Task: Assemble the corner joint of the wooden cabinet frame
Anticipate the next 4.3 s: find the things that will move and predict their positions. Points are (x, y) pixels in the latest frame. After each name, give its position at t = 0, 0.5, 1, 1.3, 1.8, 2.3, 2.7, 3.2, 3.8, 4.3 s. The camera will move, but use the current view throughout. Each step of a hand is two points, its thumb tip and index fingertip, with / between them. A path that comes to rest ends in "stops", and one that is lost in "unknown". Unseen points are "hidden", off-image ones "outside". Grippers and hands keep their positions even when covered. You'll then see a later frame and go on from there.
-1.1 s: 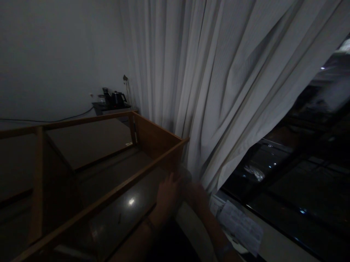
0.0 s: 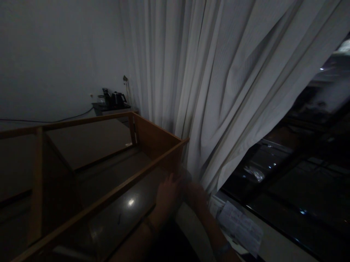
right hand: (184, 188)/(184, 192) (184, 186)/(181, 189) (184, 187)/(183, 193) (184, 186)/(181, 194) (185, 187)/(183, 194) (185, 185)/(180, 191) (183, 191)/(184, 188) (186, 184)/(182, 187) (186, 184)/(181, 185) (200, 183)/(194, 184)

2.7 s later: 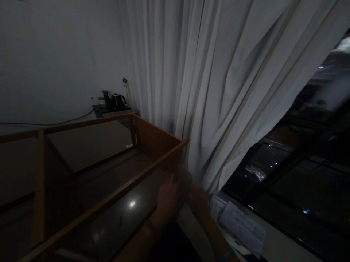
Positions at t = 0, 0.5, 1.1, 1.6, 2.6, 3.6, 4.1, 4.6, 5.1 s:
left hand: (181, 187)/(184, 177) (182, 187)/(184, 178) (181, 186)/(183, 177) (181, 189)/(183, 177) (148, 254)/(155, 241) outside outside outside outside/(12, 249)
right hand: (185, 192)/(185, 189) (187, 185)/(183, 188) (187, 185)/(182, 186) (202, 184)/(195, 185) (119, 217)/(127, 215) outside outside outside outside

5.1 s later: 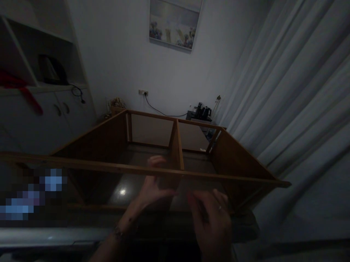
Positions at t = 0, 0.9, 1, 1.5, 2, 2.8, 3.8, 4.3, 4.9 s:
left hand: (177, 195)/(166, 164) (182, 183)/(185, 169) (183, 180)/(185, 170) (179, 168)/(184, 173) (190, 174)/(185, 172) (187, 174)/(188, 172) stops
right hand: (191, 196)/(189, 199) (184, 178)/(182, 183) (182, 178)/(184, 185) (185, 174)/(191, 179) (190, 176)/(195, 182) (220, 219)/(203, 210) (210, 207)/(197, 196) (187, 192)/(180, 192) (186, 187)/(180, 182)

